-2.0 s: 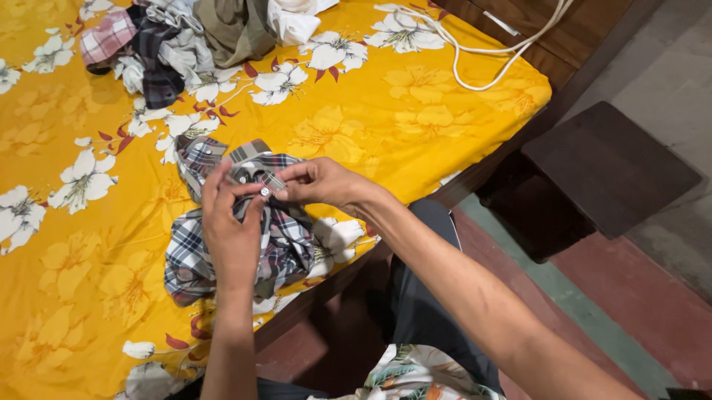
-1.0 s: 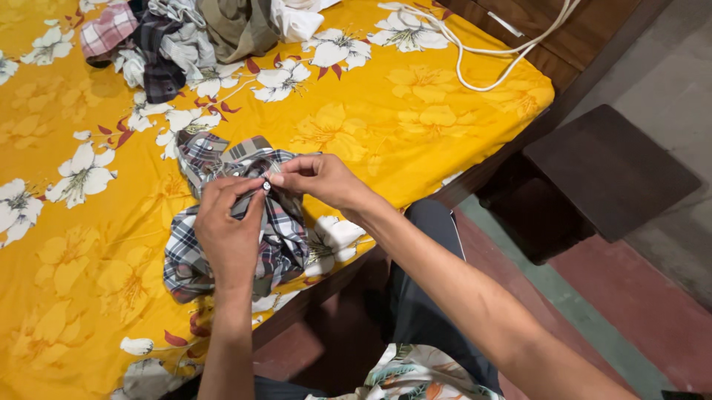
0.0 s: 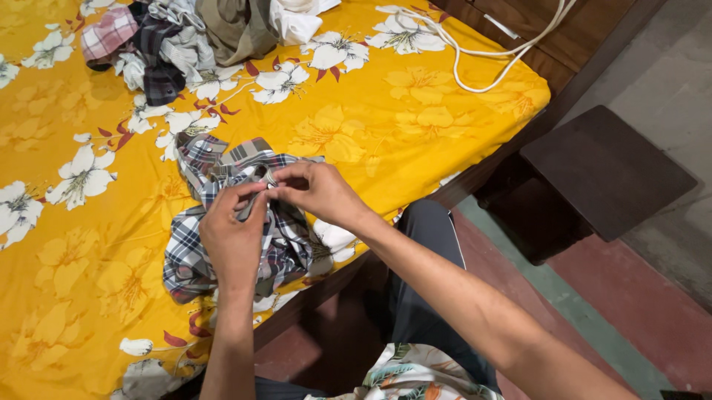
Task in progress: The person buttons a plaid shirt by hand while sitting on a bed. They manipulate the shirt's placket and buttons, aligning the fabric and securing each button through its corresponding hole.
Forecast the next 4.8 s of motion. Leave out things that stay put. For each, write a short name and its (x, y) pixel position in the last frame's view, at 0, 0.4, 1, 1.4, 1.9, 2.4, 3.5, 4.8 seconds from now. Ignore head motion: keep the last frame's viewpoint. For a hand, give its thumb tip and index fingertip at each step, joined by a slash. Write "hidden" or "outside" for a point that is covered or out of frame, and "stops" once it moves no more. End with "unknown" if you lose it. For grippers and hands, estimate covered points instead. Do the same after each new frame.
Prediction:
left hand: (263, 195)/(257, 184) (265, 193)/(261, 183) (263, 192)/(256, 151) (271, 193)/(258, 179) (272, 190)/(260, 185) (241, 187)/(220, 176) (267, 196)/(249, 189) (261, 196)/(237, 168)
right hand: (275, 194)/(276, 180) (275, 191)/(279, 174) (277, 190)/(278, 174) (280, 185)/(273, 174) (279, 179)/(277, 168) (279, 177)/(276, 170) (282, 151)/(280, 151) (290, 133)/(282, 136)

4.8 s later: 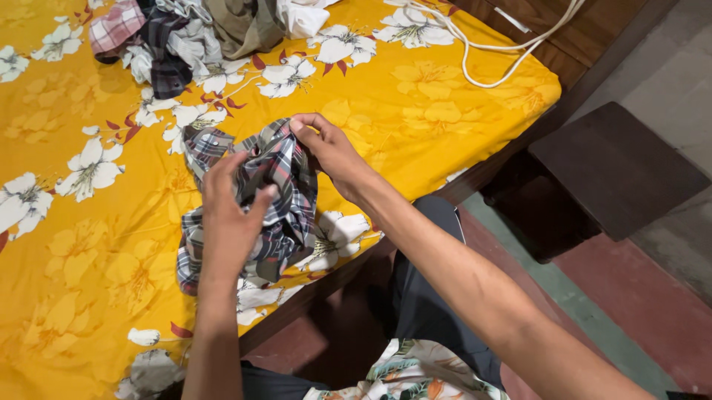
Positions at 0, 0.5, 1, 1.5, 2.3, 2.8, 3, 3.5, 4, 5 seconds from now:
gray and navy plaid shirt: (254, 204) (257, 208) (262, 204) (264, 206) (258, 209) (261, 209) (263, 208) (268, 194) (267, 216) (266, 217)
left hand: (268, 188)/(245, 159) (237, 181)/(221, 174) (261, 179)/(251, 171) (272, 190)/(265, 182) (250, 178)/(241, 167) (264, 170)/(262, 161) (281, 183)/(275, 173) (226, 134)/(224, 126) (235, 170)/(233, 161) (263, 188)/(266, 179)
right hand: (297, 126)/(289, 128) (274, 178)/(265, 161) (285, 139)/(289, 126) (277, 145)/(278, 130) (283, 173)/(274, 168) (297, 155)/(301, 143) (291, 154)/(298, 151) (250, 113)/(243, 80) (285, 153)/(279, 158) (287, 160)/(289, 172)

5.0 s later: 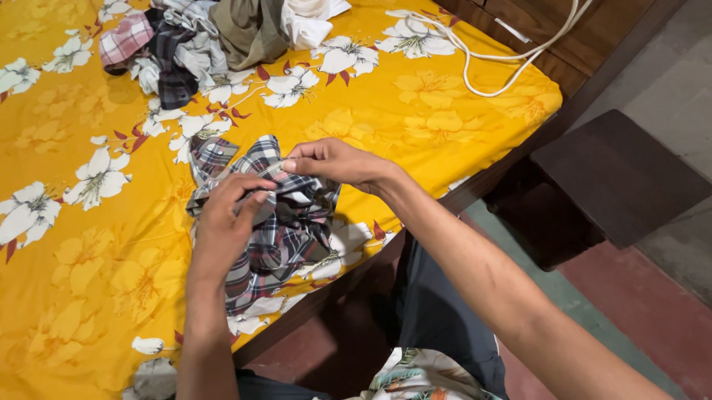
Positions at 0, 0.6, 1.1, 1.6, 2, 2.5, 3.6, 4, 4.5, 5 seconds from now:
left hand: (264, 194)/(268, 185) (252, 185)/(250, 171) (259, 185)/(248, 172) (264, 186)/(255, 177) (258, 186)/(251, 178) (254, 180)/(253, 167) (263, 181)/(253, 182) (266, 179)/(248, 171) (227, 177)/(218, 170) (247, 196)/(237, 190)
right hand: (288, 167)/(290, 179) (288, 147)/(284, 157) (265, 175)/(260, 164) (263, 171)/(263, 162) (267, 186)/(264, 174) (262, 174)/(265, 151) (276, 172)/(271, 166) (268, 163)/(270, 152) (268, 176)/(269, 167) (287, 135)/(290, 133)

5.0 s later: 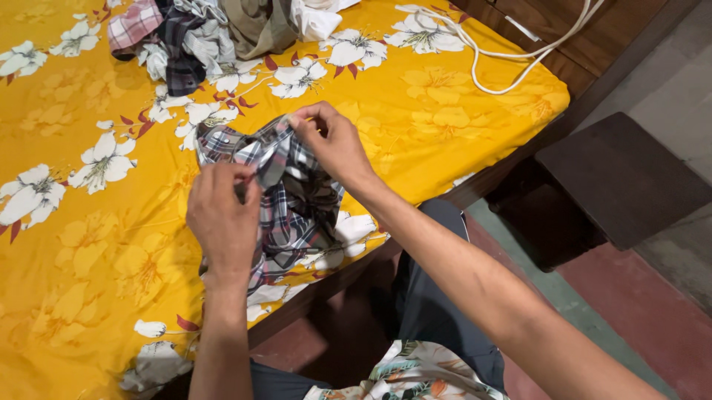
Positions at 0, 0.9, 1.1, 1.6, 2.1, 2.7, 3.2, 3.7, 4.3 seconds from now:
left hand: (253, 182)/(243, 175) (253, 177)/(251, 177) (267, 182)/(265, 168) (265, 174)/(260, 159) (253, 169)/(245, 158) (254, 170)/(250, 159) (242, 161)/(234, 148) (284, 188)/(273, 178) (253, 171)/(246, 162)
right hand: (295, 122)/(297, 121) (278, 129)/(279, 115) (279, 132)/(278, 122) (279, 142)/(273, 134) (275, 162)/(285, 156) (296, 103)/(296, 115) (287, 120)/(288, 127) (280, 129)/(284, 135) (273, 178)/(252, 162)

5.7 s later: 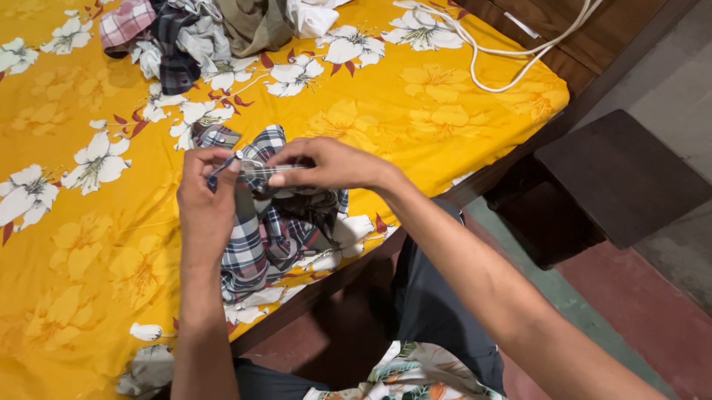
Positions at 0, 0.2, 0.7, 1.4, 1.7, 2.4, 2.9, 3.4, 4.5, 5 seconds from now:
left hand: (236, 163)/(226, 155) (237, 161)/(227, 153) (247, 168)/(237, 159) (215, 165)/(205, 158) (205, 161)/(193, 157) (168, 167)/(164, 162) (261, 166)/(255, 156) (265, 169)/(258, 160) (267, 167)/(264, 159) (271, 168)/(266, 156)
right hand: (278, 184)/(270, 167) (269, 185)/(262, 174) (277, 174)/(280, 178) (308, 172)/(312, 174) (307, 163)/(304, 170) (319, 115)/(311, 133) (284, 150)/(276, 150) (279, 166)/(270, 149) (281, 158)/(281, 147) (278, 164)/(282, 143)

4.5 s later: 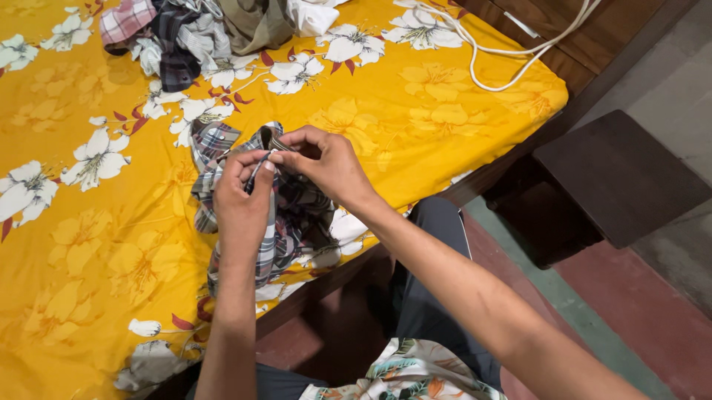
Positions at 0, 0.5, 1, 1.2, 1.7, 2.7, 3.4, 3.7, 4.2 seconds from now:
left hand: (267, 165)/(264, 157) (271, 166)/(266, 154) (277, 166)/(273, 126) (279, 170)/(272, 143) (274, 165)/(259, 162) (254, 166)/(248, 167) (263, 169)/(245, 169) (265, 178)/(259, 176) (233, 172)/(226, 163)
right hand: (281, 156)/(281, 145) (278, 162)/(282, 140) (283, 163)/(285, 143) (284, 165)/(281, 146) (280, 157)/(283, 145) (275, 158)/(282, 143) (281, 135)/(283, 127) (294, 127)/(298, 120) (291, 134)/(296, 125)

